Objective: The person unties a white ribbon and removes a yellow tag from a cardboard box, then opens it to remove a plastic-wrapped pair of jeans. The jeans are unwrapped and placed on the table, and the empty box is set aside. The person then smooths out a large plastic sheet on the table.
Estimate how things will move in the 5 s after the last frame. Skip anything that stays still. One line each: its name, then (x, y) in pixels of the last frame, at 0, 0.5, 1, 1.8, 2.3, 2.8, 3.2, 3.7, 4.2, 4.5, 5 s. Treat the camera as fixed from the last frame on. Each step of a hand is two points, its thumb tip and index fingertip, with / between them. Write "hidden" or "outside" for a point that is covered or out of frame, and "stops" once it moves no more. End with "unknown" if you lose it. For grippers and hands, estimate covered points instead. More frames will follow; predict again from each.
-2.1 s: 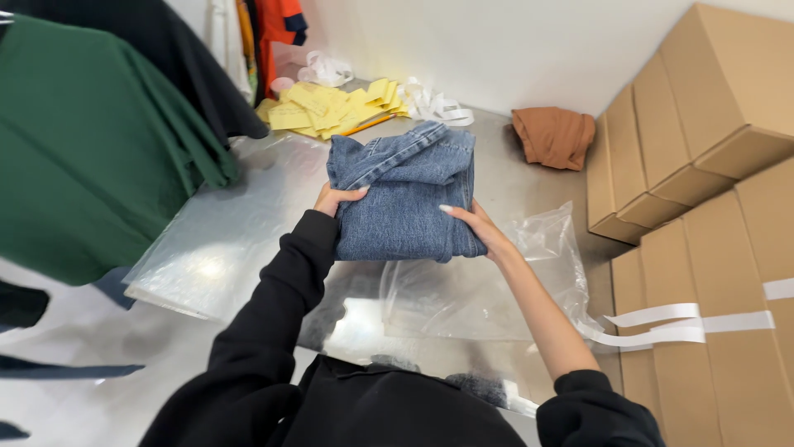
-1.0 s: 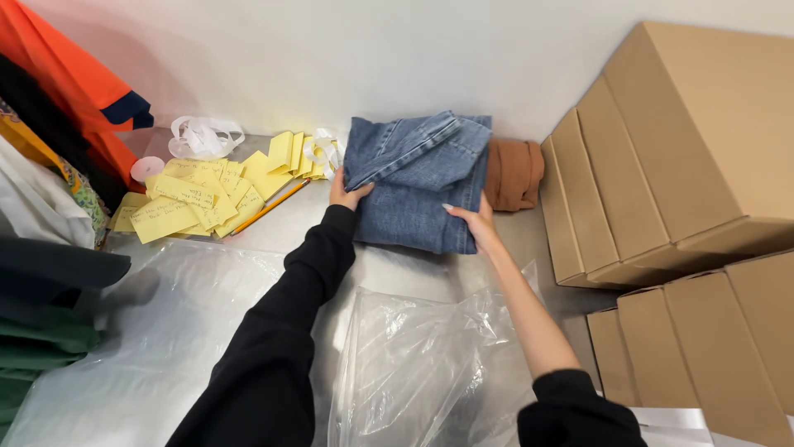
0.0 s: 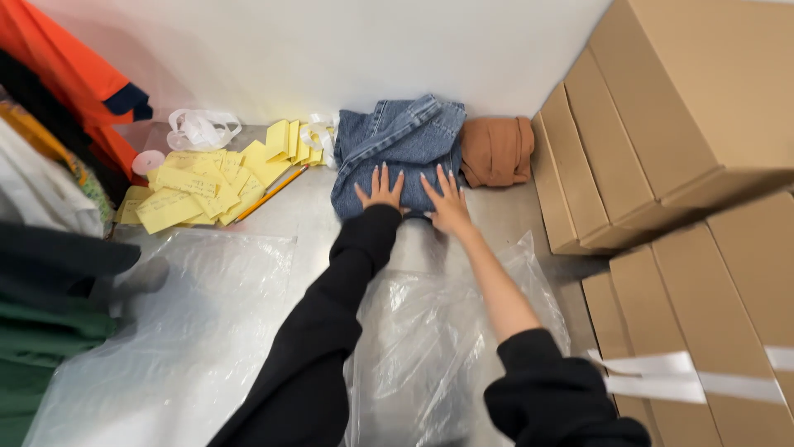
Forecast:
clear plastic zip bag: (447, 348) (454, 327) (424, 325) (413, 326) (403, 327) (418, 322) (413, 330) (406, 295) (400, 310) (401, 313) (395, 316)
left hand: (407, 210)/(402, 173) (380, 277)/(358, 274) (347, 269)/(334, 270) (299, 259)/(300, 260) (281, 259)/(283, 260) (299, 251)/(294, 248) (304, 280)/(296, 288) (358, 240)/(342, 218) (489, 357)/(493, 323) (489, 362)/(494, 330) (526, 396)/(526, 347)
right hand: (432, 216)/(421, 177) (441, 291)/(438, 277) (526, 280)/(540, 272) (507, 282)/(517, 269) (493, 271)/(499, 268) (514, 244)/(514, 244) (525, 273)/(517, 281) (509, 265)/(504, 264) (503, 271)/(508, 263) (512, 259)/(512, 260) (503, 268)/(507, 261)

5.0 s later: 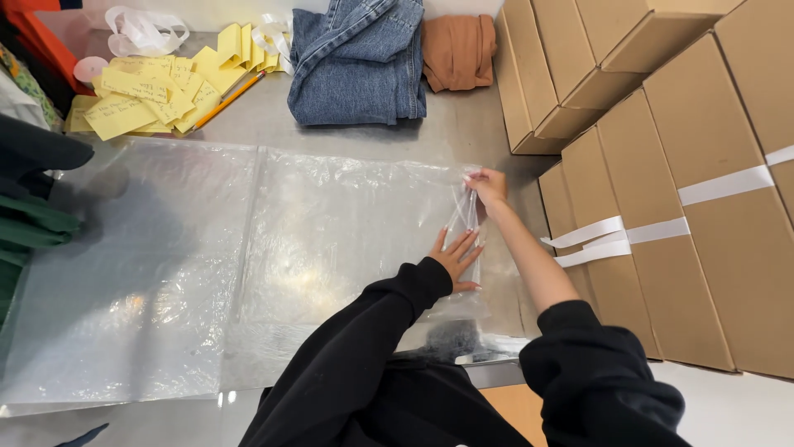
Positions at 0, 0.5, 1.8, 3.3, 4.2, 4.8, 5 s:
clear plastic zip bag: (362, 236) (367, 226) (377, 231) (370, 232) (392, 232) (394, 249) (383, 257)
left hand: (481, 289)/(482, 247) (484, 289)/(491, 251) (328, 165)/(318, 145) (409, 272)/(403, 246) (292, 257)/(286, 258) (307, 172)/(296, 171) (322, 187)/(323, 185)
right hand: (463, 178)/(467, 172) (484, 135)/(498, 117) (449, 194)/(463, 175) (409, 248)/(409, 226) (331, 235)/(333, 214) (309, 225)/(303, 202) (332, 171)/(333, 151)

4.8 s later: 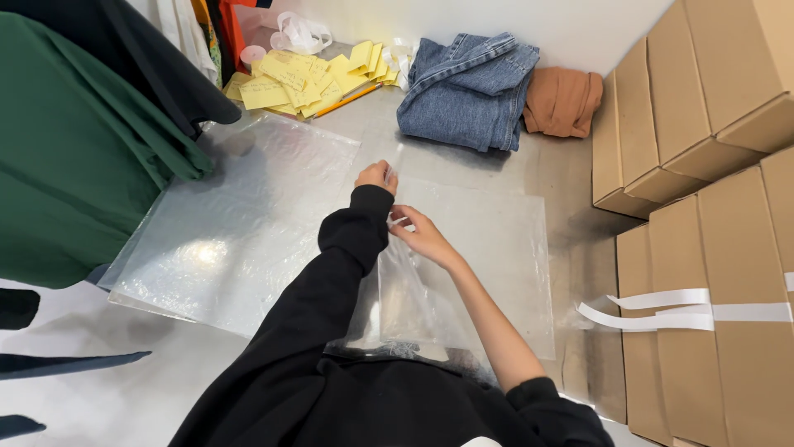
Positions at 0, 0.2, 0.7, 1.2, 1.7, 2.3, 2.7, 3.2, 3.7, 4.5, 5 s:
clear plastic zip bag: (462, 267) (452, 269) (452, 263) (455, 266) (451, 265) (479, 242) (466, 237) (452, 227) (389, 232) (312, 247) (279, 244)
left hand: (400, 177)/(390, 174) (413, 192)/(413, 191) (427, 164)/(418, 165) (418, 170)/(408, 177) (427, 181)/(416, 181) (391, 202)/(383, 198) (347, 189)/(342, 192) (373, 230)/(346, 236) (319, 198)/(309, 193) (235, 212)/(207, 190) (197, 173)/(188, 174)
right hand: (394, 221)/(394, 201) (431, 178)/(436, 162) (426, 169)/(421, 173) (421, 173)/(418, 181) (423, 171)/(424, 183) (535, 143)/(526, 152) (538, 158)/(544, 152) (531, 214)/(552, 201) (482, 234)/(483, 235) (376, 236)/(376, 230) (351, 210)/(354, 213)

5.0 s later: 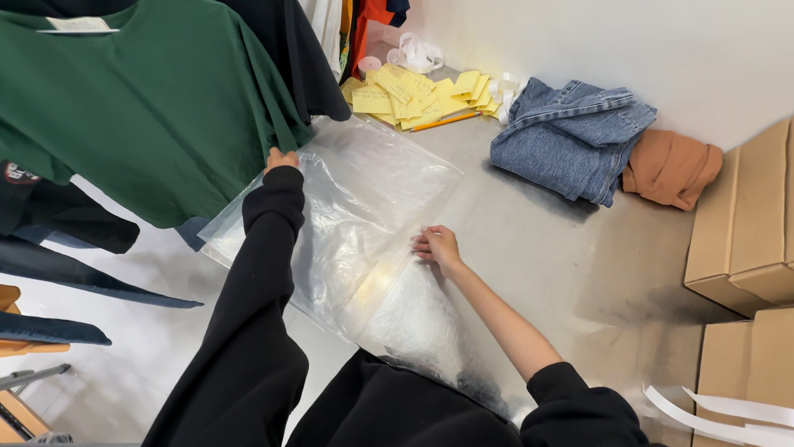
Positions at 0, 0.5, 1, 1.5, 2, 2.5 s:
clear plastic zip bag: (347, 242) (338, 227) (345, 238) (344, 253) (344, 243) (332, 237)
left hand: (295, 161)/(287, 160) (281, 165)/(280, 160) (298, 174)/(276, 162) (278, 176)/(279, 176) (292, 174)/(288, 170) (376, 193)/(364, 173)

